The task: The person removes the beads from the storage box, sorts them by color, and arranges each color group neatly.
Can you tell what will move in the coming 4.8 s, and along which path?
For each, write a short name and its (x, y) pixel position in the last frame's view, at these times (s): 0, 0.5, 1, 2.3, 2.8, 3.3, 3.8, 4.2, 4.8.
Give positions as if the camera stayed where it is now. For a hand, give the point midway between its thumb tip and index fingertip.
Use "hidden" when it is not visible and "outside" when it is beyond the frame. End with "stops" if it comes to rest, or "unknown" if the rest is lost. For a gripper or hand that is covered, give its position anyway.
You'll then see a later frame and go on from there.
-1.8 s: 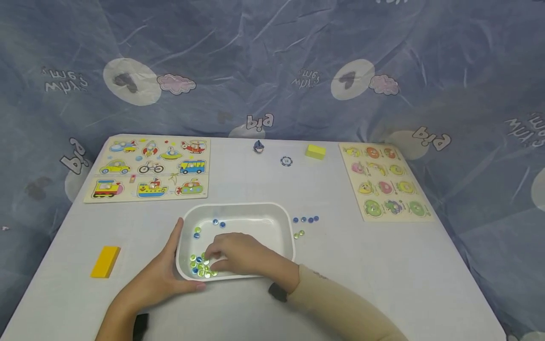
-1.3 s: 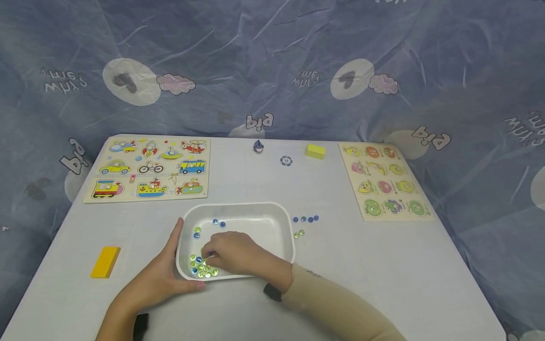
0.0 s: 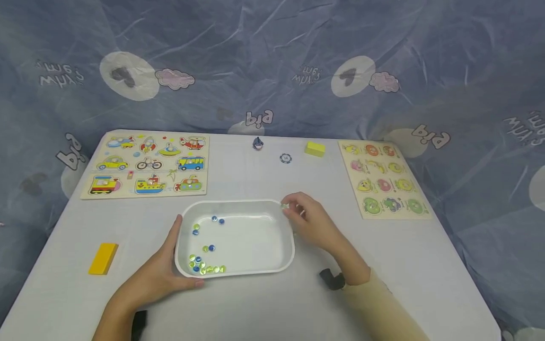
green glass bead: (284, 206) (306, 220) (305, 229) stops
green glass bead: (222, 269) (222, 269) (222, 269) (222, 269) (222, 268) (220, 258) (251, 211) (295, 211) (312, 227)
right hand: (288, 208) (312, 224) (311, 230) (227, 266) (227, 272) (225, 261) (257, 212) (301, 212) (319, 227)

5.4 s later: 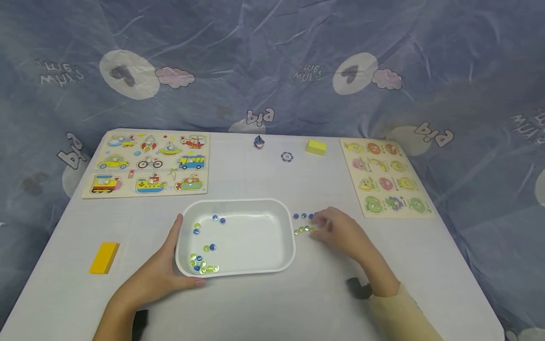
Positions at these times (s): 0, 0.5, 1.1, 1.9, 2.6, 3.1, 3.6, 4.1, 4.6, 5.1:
green glass bead: (216, 268) (216, 268) (216, 268) (215, 268) (243, 217) (303, 211) (317, 226) (317, 230) stops
right hand: (318, 228) (257, 234) (219, 265) (222, 273) (249, 219) (311, 212) (323, 227) (324, 230) (283, 223) (223, 254)

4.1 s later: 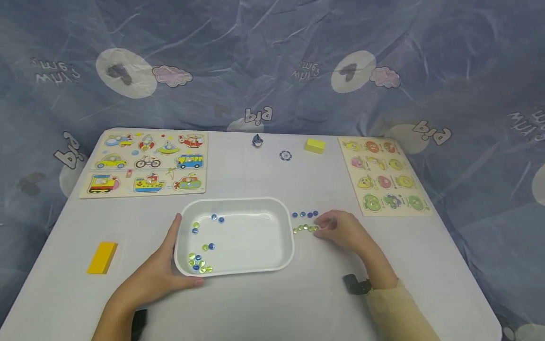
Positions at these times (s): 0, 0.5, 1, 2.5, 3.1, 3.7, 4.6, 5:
green glass bead: (209, 269) (209, 269) (209, 269) (207, 263) (250, 211) (320, 218) (322, 232) (323, 232)
right hand: (323, 229) (282, 222) (222, 253) (212, 265) (256, 213) (326, 218) (328, 224) (276, 223)

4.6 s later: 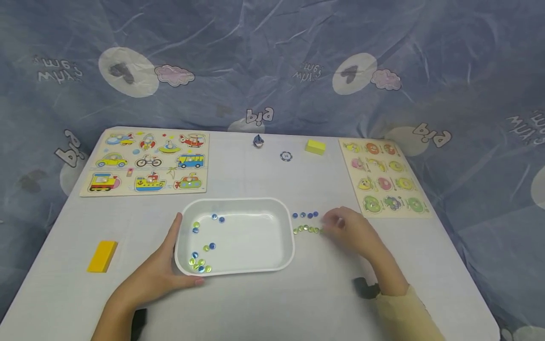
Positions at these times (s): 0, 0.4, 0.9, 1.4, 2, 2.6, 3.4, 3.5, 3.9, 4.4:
blue glass bead: (212, 245) (212, 245) (212, 245) (212, 245) (212, 246) (263, 210) (324, 209) stops
right hand: (328, 225) (277, 223) (228, 236) (219, 242) (215, 248) (269, 213) (329, 211) (329, 212) (328, 213) (286, 213)

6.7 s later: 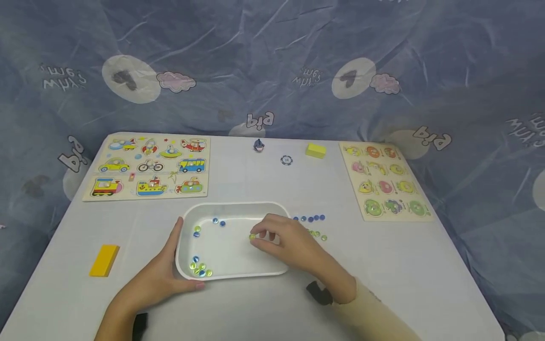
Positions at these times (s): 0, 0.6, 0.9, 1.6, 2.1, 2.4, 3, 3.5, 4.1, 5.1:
green glass bead: (253, 236) (327, 228) (333, 232) (332, 235) stops
green glass bead: (209, 273) (209, 273) (209, 273) (209, 273) (209, 273) (209, 273) (209, 273) (209, 273) (208, 272) (214, 235)
right hand: (258, 241) (332, 231) (340, 235) (338, 237) (304, 228) (252, 240) (215, 261) (212, 269) (214, 274) (220, 239)

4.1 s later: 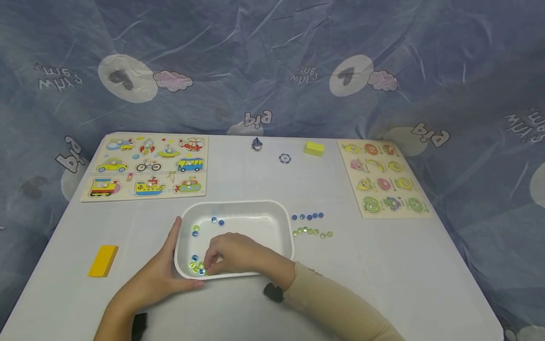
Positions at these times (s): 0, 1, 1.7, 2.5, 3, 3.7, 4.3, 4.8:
green glass bead: (207, 271) (212, 234) (322, 219) (336, 233) stops
right hand: (212, 273) (218, 238) (328, 221) (344, 234) (341, 223) (241, 242) (206, 265) (205, 270)

